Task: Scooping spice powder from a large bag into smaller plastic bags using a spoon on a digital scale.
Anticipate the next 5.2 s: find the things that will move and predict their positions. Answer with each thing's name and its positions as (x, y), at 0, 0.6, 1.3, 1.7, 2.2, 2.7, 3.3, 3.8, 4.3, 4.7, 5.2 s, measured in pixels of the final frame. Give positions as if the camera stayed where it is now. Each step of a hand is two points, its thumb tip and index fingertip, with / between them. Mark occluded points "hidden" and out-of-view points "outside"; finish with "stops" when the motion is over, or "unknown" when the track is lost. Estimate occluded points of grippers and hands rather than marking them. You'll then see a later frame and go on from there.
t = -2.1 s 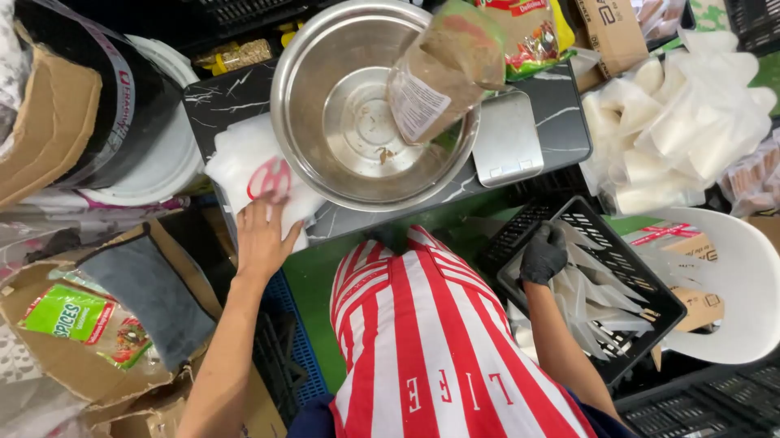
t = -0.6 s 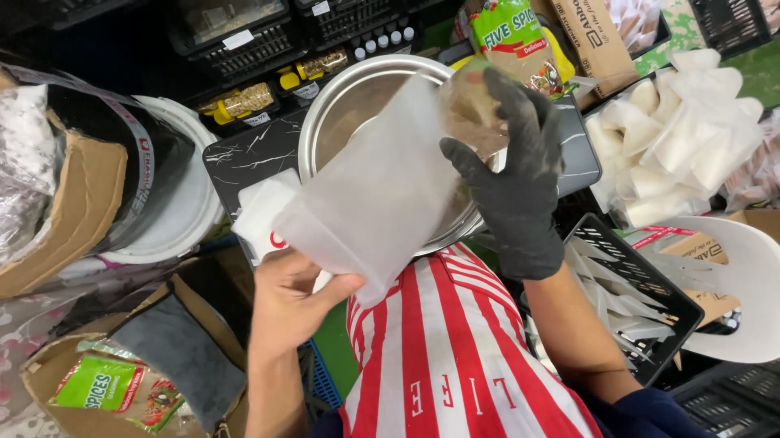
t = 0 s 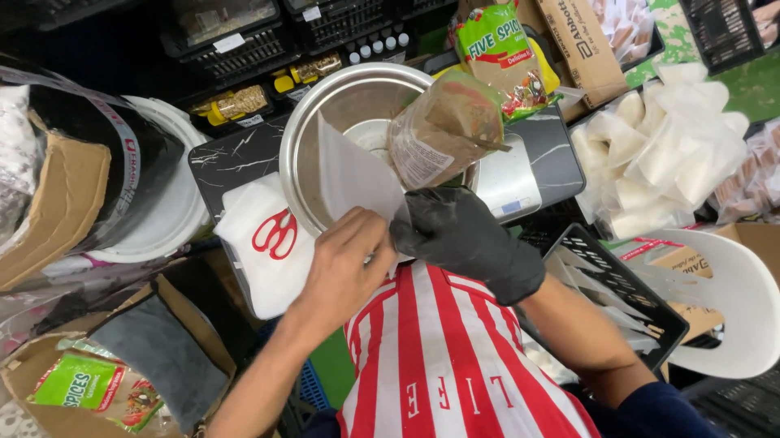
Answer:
small translucent plastic bag: (360, 180) (310, 87) (396, 135) (402, 142) (402, 152) (404, 154) (407, 160) (413, 162) (412, 175) (413, 229) (403, 263)
left hand: (385, 227)/(377, 252) (364, 176)/(366, 154) (320, 136)/(299, 113) (332, 146)/(306, 117) (332, 151)/(314, 126) (334, 150)/(320, 131) (327, 152)/(331, 163) (319, 174)/(322, 182) (330, 204)/(327, 212) (310, 218)/(309, 174) (420, 280)/(426, 224)
right hand: (390, 221)/(416, 227) (406, 140)/(400, 161) (504, 167)/(464, 150) (471, 159)/(460, 170) (467, 176)/(457, 176) (444, 177)/(427, 177) (483, 168)/(465, 173) (480, 150)/(470, 168) (464, 185)/(469, 196) (422, 237)/(436, 237) (430, 268)/(433, 243)

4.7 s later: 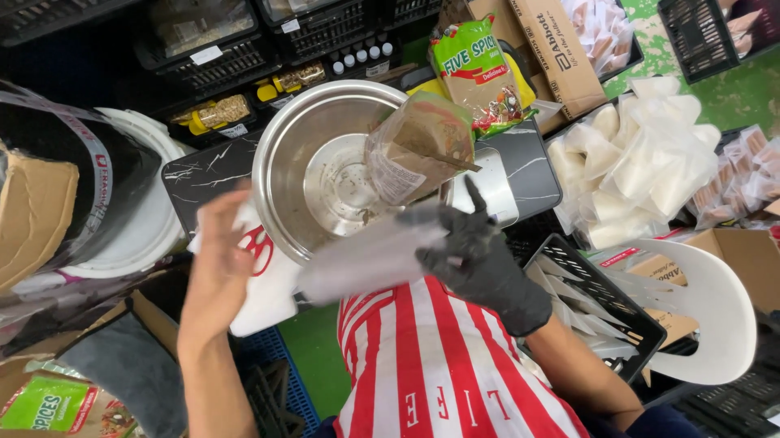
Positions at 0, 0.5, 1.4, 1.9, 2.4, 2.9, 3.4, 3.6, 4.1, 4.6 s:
small translucent plastic bag: (372, 258) (366, 289) (369, 218) (376, 198) (347, 160) (361, 157) (386, 157) (382, 162) (366, 178) (366, 183)
metal spoon: (457, 162) (457, 162) (439, 138) (448, 119) (480, 133) (513, 131) (433, 170) (438, 170) (448, 149) (438, 137)
left hand: (255, 256)/(264, 204) (384, 305)/(395, 244) (337, 181)/(345, 178) (352, 157)/(342, 168) (382, 182)/(331, 128) (397, 195)/(349, 120) (423, 200)/(377, 113) (412, 195)/(367, 123) (396, 207)/(349, 150) (391, 212)/(349, 153)
right hand: (380, 267)/(395, 265) (390, 296)/(393, 270) (429, 136)/(432, 130) (448, 119)/(437, 113) (496, 125)/(480, 123) (539, 122)/(521, 121) (446, 173)/(430, 174) (452, 177)/(441, 181) (452, 134)/(455, 150) (436, 124)/(436, 124)

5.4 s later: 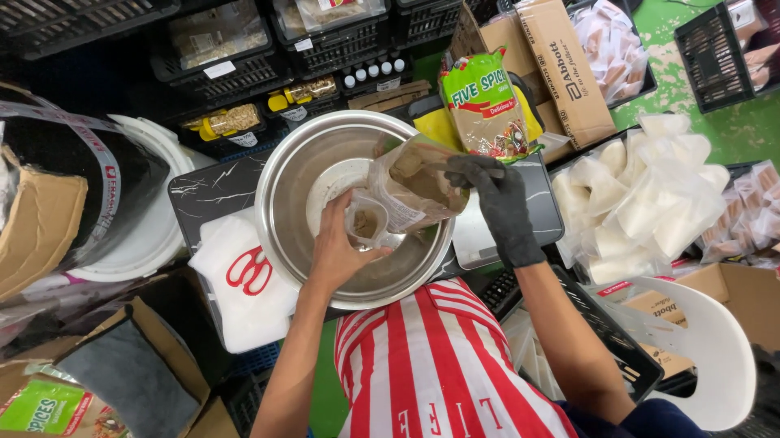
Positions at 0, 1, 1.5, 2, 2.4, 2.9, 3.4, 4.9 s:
metal spoon: (453, 173) (479, 207) (444, 229) (456, 195) (463, 192) (459, 187) (448, 173) (399, 250)
left hand: (391, 254)/(350, 188) (396, 248)/(357, 171) (402, 248)/(357, 178) (392, 245)/(343, 190) (387, 248)/(342, 191) (390, 256)/(346, 196) (390, 263)/(349, 199) (395, 249)/(359, 181)
right hand: (465, 163)/(450, 159) (511, 202)/(492, 198) (462, 238)/(455, 242) (470, 171)/(467, 191) (471, 175)/(468, 183) (472, 167)/(472, 178) (451, 160)/(456, 160) (404, 262)/(404, 252)

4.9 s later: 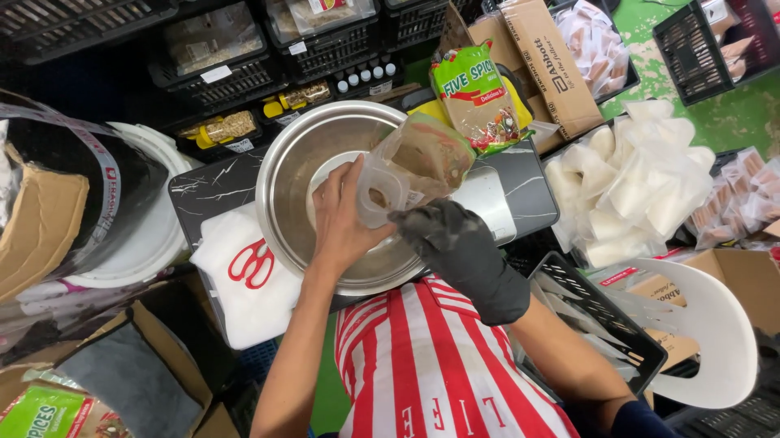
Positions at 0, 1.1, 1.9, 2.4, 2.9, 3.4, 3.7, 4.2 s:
small translucent plastic bag: (380, 195) (374, 207) (374, 212) (372, 209) (382, 195) (382, 199) (378, 210) (385, 217)
metal spoon: (402, 217) (439, 170) (464, 157) (466, 158) (498, 160) (442, 187) (448, 166) (455, 173)
left hand: (397, 225)/(360, 157) (397, 232)/(360, 182) (398, 234)/(358, 183) (397, 231)/(352, 177) (400, 224)/(362, 159) (403, 227)/(363, 162) (400, 232)/(360, 177) (408, 242)/(368, 186)
right hand: (408, 228)/(407, 218) (441, 159)/(441, 164) (500, 140)/(486, 144) (505, 140)/(495, 145) (540, 136)/(524, 144) (461, 194)/(458, 206) (456, 156)/(458, 157) (466, 149)/(466, 171)

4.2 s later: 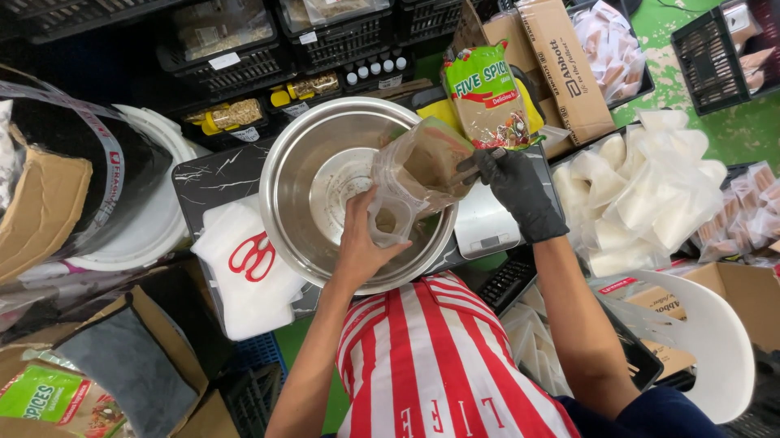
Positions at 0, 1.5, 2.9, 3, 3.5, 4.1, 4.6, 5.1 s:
metal spoon: (463, 175) (499, 156) (434, 172) (435, 172) (463, 168) (482, 161) (498, 174) (427, 216)
left hand: (412, 244)/(375, 184) (403, 234)/(363, 170) (399, 230)/(365, 183) (399, 231)/(365, 183) (400, 236)/(363, 186) (399, 238)/(363, 188) (402, 238)/(369, 177) (396, 232)/(355, 177)
right hand: (476, 151)/(474, 174) (547, 135)/(535, 144) (449, 175)/(454, 170) (447, 175)/(448, 170) (483, 130)/(474, 151) (528, 134)/(517, 151) (540, 138)/(518, 155) (455, 230)/(452, 216)

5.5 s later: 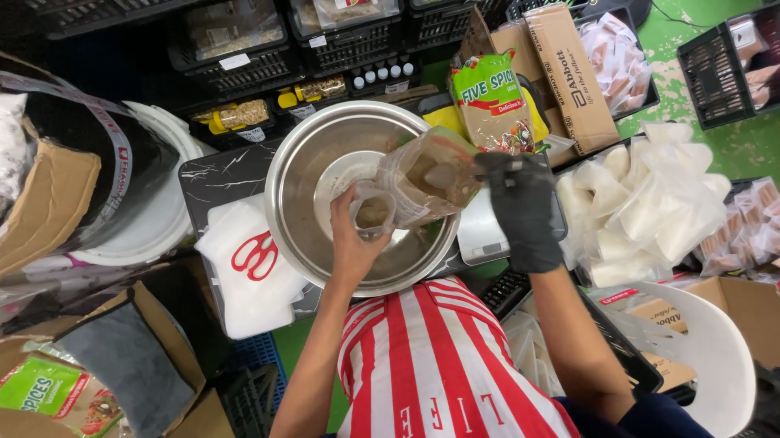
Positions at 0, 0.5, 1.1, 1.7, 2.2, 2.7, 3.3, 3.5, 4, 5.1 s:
small translucent plastic bag: (372, 211) (371, 211) (374, 214) (381, 219) (374, 215) (374, 215) (378, 218) (381, 214) (380, 217) (506, 270)
metal spoon: (473, 172) (470, 172) (496, 166) (405, 241) (507, 183) (436, 192) (483, 173) (483, 175) (491, 201) (577, 209)
left hand: (393, 228)/(354, 183) (392, 229)/(351, 185) (395, 232)/(356, 186) (395, 243)/(362, 186) (394, 233)/(356, 185) (397, 234)/(358, 185) (405, 240)/(357, 182) (403, 238)/(360, 179) (392, 239)/(357, 185) (500, 296)/(510, 214)
right hand: (487, 157)/(483, 166) (500, 145)/(483, 156) (542, 140)/(531, 153) (436, 246)/(434, 240) (545, 171)/(533, 172) (441, 184)/(441, 185) (522, 156)/(514, 170) (523, 159)/(515, 174) (538, 183)/(512, 191) (624, 208)/(610, 206)

